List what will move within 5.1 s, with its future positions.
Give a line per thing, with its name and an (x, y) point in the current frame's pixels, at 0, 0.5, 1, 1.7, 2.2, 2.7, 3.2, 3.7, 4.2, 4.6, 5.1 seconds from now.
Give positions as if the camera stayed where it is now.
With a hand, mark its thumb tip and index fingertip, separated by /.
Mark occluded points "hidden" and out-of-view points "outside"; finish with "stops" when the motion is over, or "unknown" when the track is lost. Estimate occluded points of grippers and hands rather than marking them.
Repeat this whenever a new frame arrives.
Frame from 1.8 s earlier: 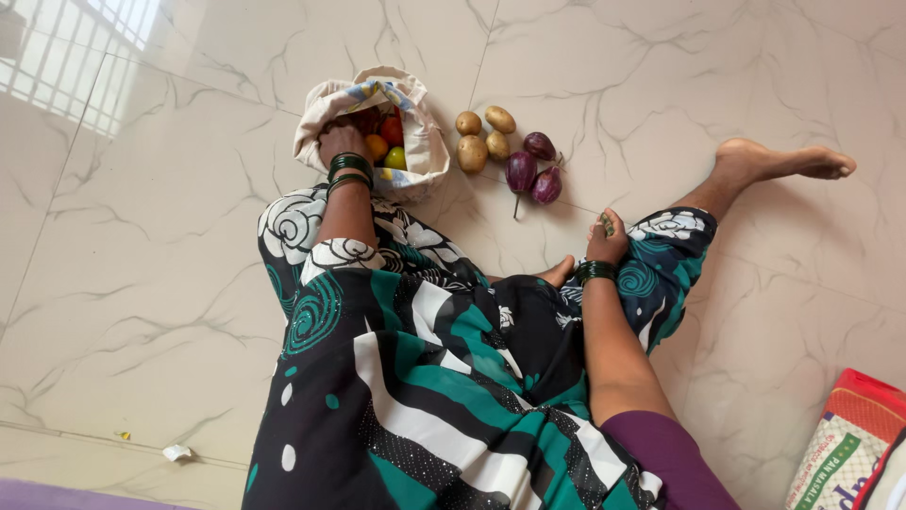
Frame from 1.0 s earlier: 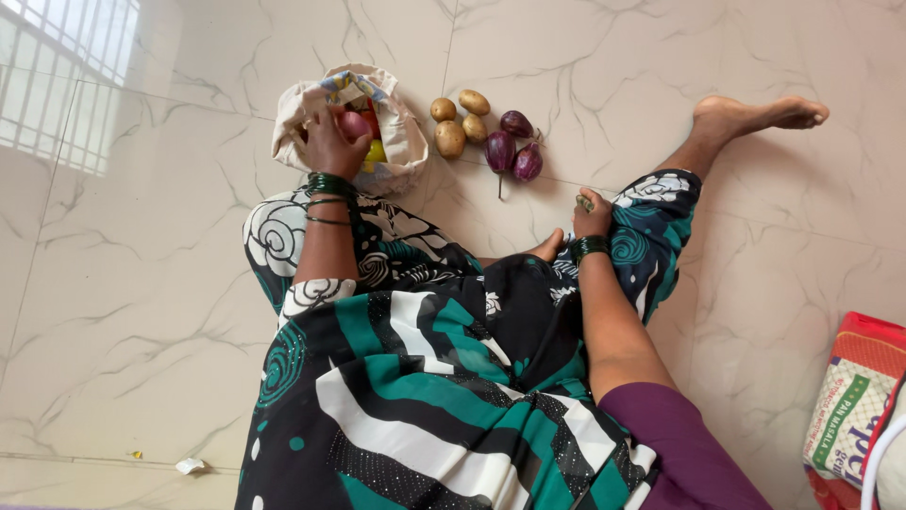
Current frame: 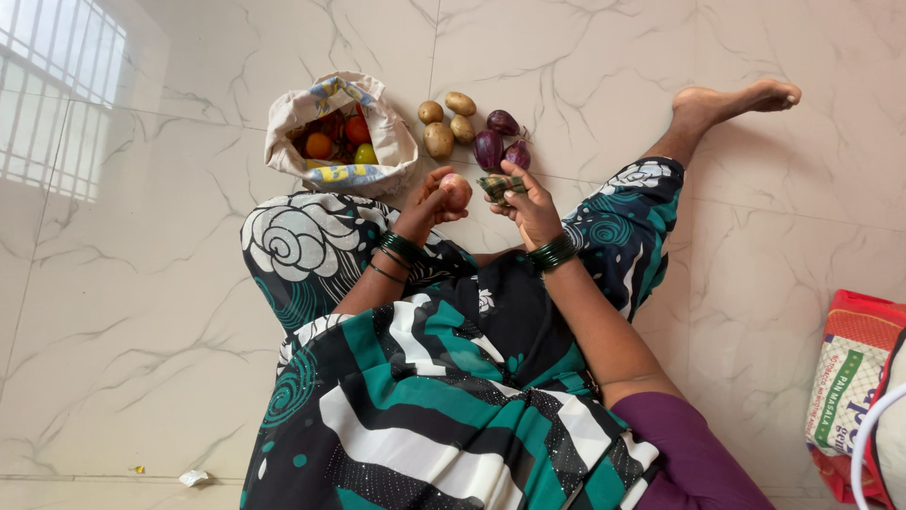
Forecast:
pink-red onion: (454, 191) (450, 210) (454, 218) (457, 207) (464, 202) (468, 208) (478, 214) (471, 223) (473, 211) (482, 212) (472, 217)
small green checkered cloth: (500, 187) (486, 200) (486, 206) (506, 192) (482, 198) (476, 200) (479, 191) (476, 211) (485, 209) (484, 211) (482, 215)
left hand: (447, 188)/(451, 171) (461, 197)/(466, 189) (459, 202)/(468, 204) (448, 194)/(458, 177) (461, 206)/(466, 185) (470, 221)/(471, 191) (478, 237)/(472, 185) (466, 215)/(475, 213) (471, 227)/(472, 202) (475, 236)/(471, 189) (467, 214)/(474, 215)
right hand: (508, 193)/(504, 167) (495, 199)/(489, 176) (493, 202)/(491, 196) (508, 197)/(511, 170) (486, 214)/(476, 190) (477, 209)/(474, 186) (496, 195)/(478, 188) (477, 219)/(472, 197) (488, 206)/(482, 186) (504, 200)/(488, 190) (474, 233)/(481, 198)

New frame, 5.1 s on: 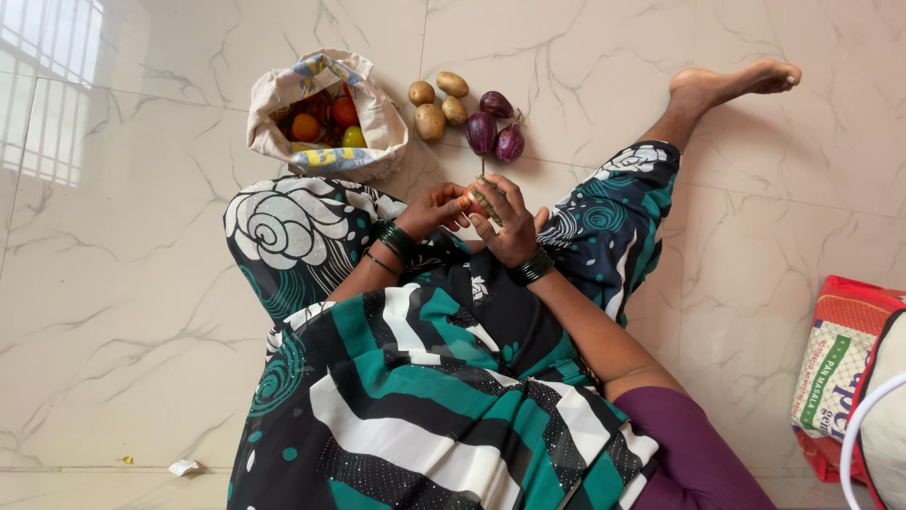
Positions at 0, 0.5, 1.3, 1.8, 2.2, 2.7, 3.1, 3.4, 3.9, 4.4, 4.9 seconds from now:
pink-red onion: (470, 203) (470, 203) (471, 190) (471, 192) (459, 187) (478, 203) (481, 198) (491, 188) (468, 176) stops
small green checkered cloth: (481, 201) (480, 197) (495, 198) (495, 213) (504, 199) (494, 187) (492, 187) (492, 187) (490, 187) (511, 178) (482, 192)
left hand: (465, 200)/(473, 200) (467, 204)/(472, 200) (467, 210)/(464, 177) (471, 217)/(467, 169) (467, 204)/(451, 171) (481, 215)/(477, 191) (488, 222)/(486, 169) (486, 213)/(478, 153) (477, 200)/(462, 153) (473, 193)/(450, 142) (474, 194)/(461, 145)
right hand: (472, 219)/(480, 184) (479, 211)/(477, 182) (480, 205)/(488, 177) (487, 208)/(484, 195) (504, 198)/(500, 183) (496, 194)/(494, 170) (499, 187)/(483, 183) (515, 174)/(487, 181) (505, 176)/(487, 176) (518, 172)/(512, 159) (474, 199)/(474, 171)

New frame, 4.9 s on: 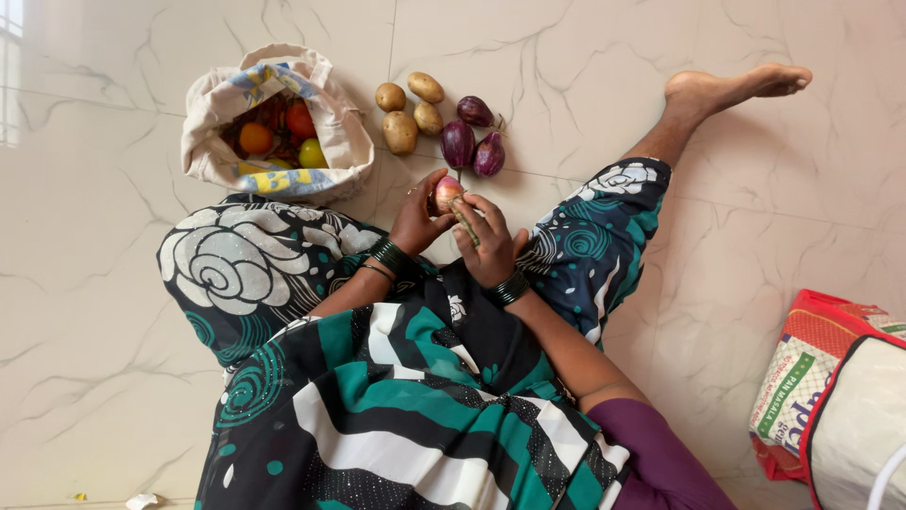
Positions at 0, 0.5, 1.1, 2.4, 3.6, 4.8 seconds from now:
pink-red onion: (447, 194) (461, 209) (475, 205) (473, 205) (465, 200) hidden
small green checkered cloth: (466, 224) (469, 194) (483, 189) (488, 200) (481, 190) (463, 207)
left hand: (456, 217)/(444, 169) (468, 232)/(462, 183) (473, 232)/(456, 184) (458, 204)/(466, 204) (458, 210)/(458, 198) (454, 214)/(448, 209)
right hand: (458, 231)/(459, 204) (471, 209)/(471, 182) (497, 192)/(482, 176) (475, 212)/(488, 180) (484, 200)/(478, 181) (474, 206)/(467, 189)

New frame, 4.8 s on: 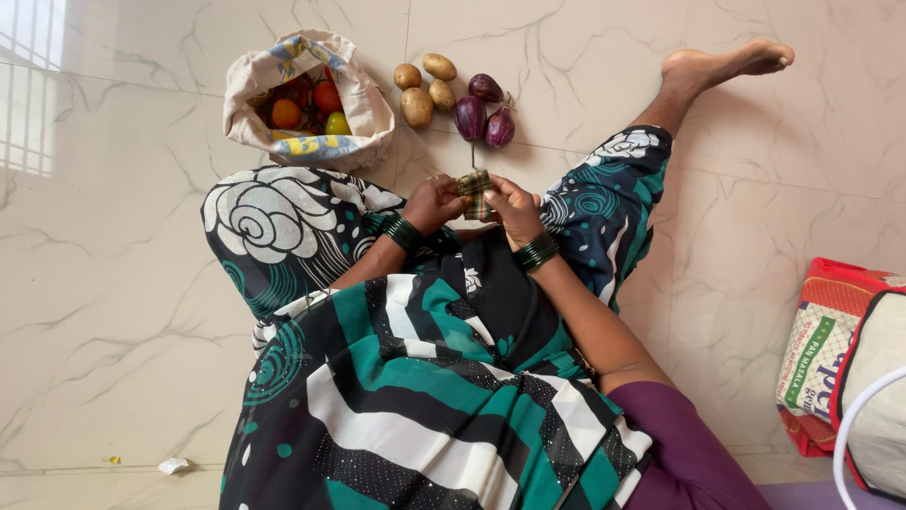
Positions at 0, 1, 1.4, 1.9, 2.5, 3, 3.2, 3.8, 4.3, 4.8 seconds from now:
pink-red onion: hidden hidden hidden hidden (448, 194) (460, 176) (466, 179) (466, 180) (473, 184) (465, 176)
small green checkered cloth: (476, 194) (476, 200) (482, 199) (478, 189) (496, 182) (498, 175) (501, 169) (481, 180) (498, 186) (488, 192)
left hand: (467, 202)/(461, 197) (466, 197)/(470, 200) (471, 203)/(472, 201) (470, 198)/(468, 194) (448, 167)/(456, 176) (441, 174)/(456, 155) (457, 179)/(461, 158) (464, 190)/(465, 168) (472, 206)/(468, 166) (471, 202)/(459, 156)
right hand: (487, 192)/(480, 175) (491, 198)/(485, 198) (496, 195)/(490, 198) (485, 197)/(486, 169) (506, 187)/(506, 176) (508, 185)/(510, 170) (508, 182)/(510, 158) (490, 201)/(480, 178) (496, 190)/(493, 177) (489, 194)/(487, 179)

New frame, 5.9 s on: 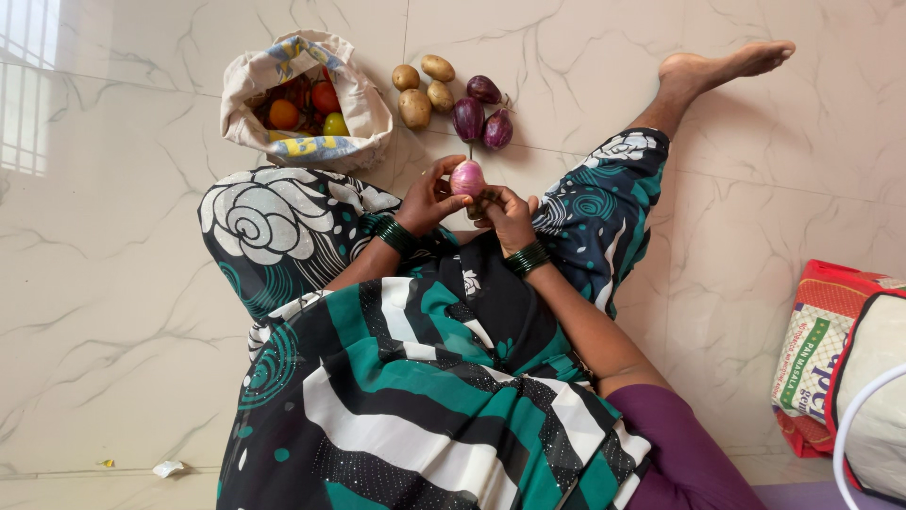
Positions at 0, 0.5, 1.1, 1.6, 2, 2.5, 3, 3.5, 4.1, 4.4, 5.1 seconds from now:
pink-red onion: (467, 180) (461, 183) (465, 186) (457, 183) (456, 193) (458, 166) (447, 180) (464, 182) (455, 182) stops
small green checkered cloth: (478, 208) (491, 192) (493, 187) (501, 183) (497, 191) (506, 169) (498, 173) (483, 155) stops
left hand: (469, 202)/(461, 160) (469, 209)/(460, 164) (470, 210)/(455, 146) (463, 200)/(454, 162) (455, 192)/(461, 170) (467, 168)/(455, 149) (441, 157)/(449, 168) (456, 156)/(469, 171) stops
right hand: (485, 202)/(480, 190) (495, 191)/(492, 180) (497, 193)/(496, 178) (502, 190)/(503, 171) (493, 195)/(497, 172) (504, 169)/(503, 156) (496, 174)/(494, 159) (490, 165)/(480, 142) (474, 174)/(469, 147) (476, 171)/(470, 145) (477, 166)/(472, 144)

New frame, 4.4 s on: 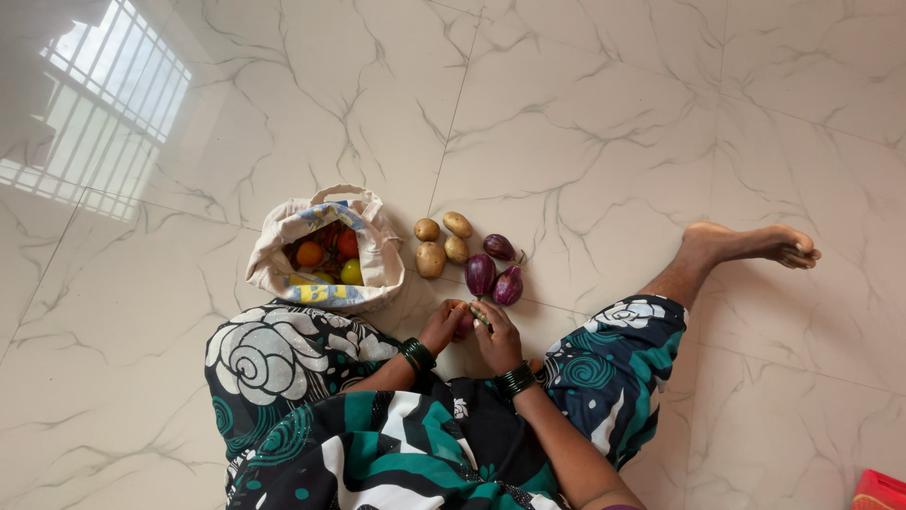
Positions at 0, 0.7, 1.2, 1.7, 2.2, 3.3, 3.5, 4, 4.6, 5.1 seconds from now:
left hand: (461, 305)/(466, 306) (461, 305)/(468, 305) (456, 303)/(465, 304) (458, 302)/(467, 312) (458, 303)/(465, 306) (474, 326)/(466, 298) (473, 328)/(464, 295) (466, 309)/(466, 286) (468, 321)/(461, 293) (469, 327)/(455, 297)

